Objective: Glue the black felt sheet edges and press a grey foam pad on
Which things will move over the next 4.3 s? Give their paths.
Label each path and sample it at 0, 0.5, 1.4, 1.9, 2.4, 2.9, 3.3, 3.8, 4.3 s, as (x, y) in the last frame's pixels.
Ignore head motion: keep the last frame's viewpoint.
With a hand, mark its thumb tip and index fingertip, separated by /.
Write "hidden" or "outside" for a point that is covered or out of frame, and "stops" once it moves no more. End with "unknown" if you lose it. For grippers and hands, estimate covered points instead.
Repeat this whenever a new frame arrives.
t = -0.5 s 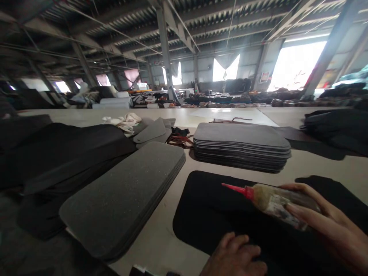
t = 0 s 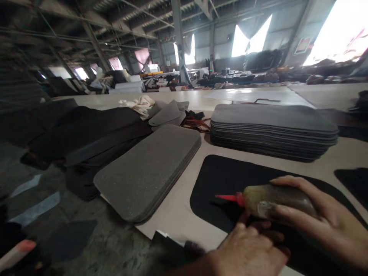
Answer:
glue bottle with red nozzle: (270, 202) (237, 202) (226, 189) (225, 155) (239, 148) (309, 159) outside outside outside
left hand: outside/(287, 255) outside/(283, 254) outside/(287, 258) (289, 272)/(285, 258) (285, 268)/(280, 255) outside/(282, 248) (259, 248)/(270, 231) (238, 212)/(233, 181) (240, 213)/(234, 182)
right hand: (276, 203)/(273, 187) (238, 203)/(236, 189) (224, 189)/(225, 180) (225, 154)/(227, 150) (237, 146)/(242, 142) (305, 155)/(308, 151) outside outside outside

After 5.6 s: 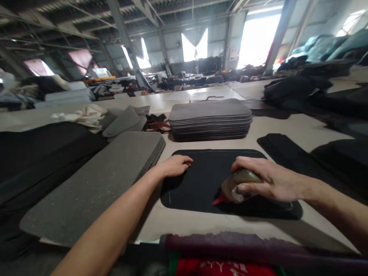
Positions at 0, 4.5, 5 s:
glue bottle with red nozzle: (239, 186) (256, 118) (256, 118)
long black felt strip: (296, 159) (328, 170) (327, 168)
right hand: (238, 188)/(236, 177) (325, 140)/(319, 143) (344, 133)/(337, 136)

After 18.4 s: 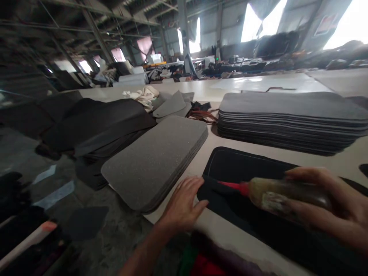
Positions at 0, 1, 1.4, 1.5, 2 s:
glue bottle with red nozzle: (279, 196) (233, 191) (227, 186) stops
right hand: (289, 194)/(287, 177) (237, 183)/(231, 177) (229, 175)/(223, 172) (230, 175)/(225, 173) (230, 174)/(227, 177)

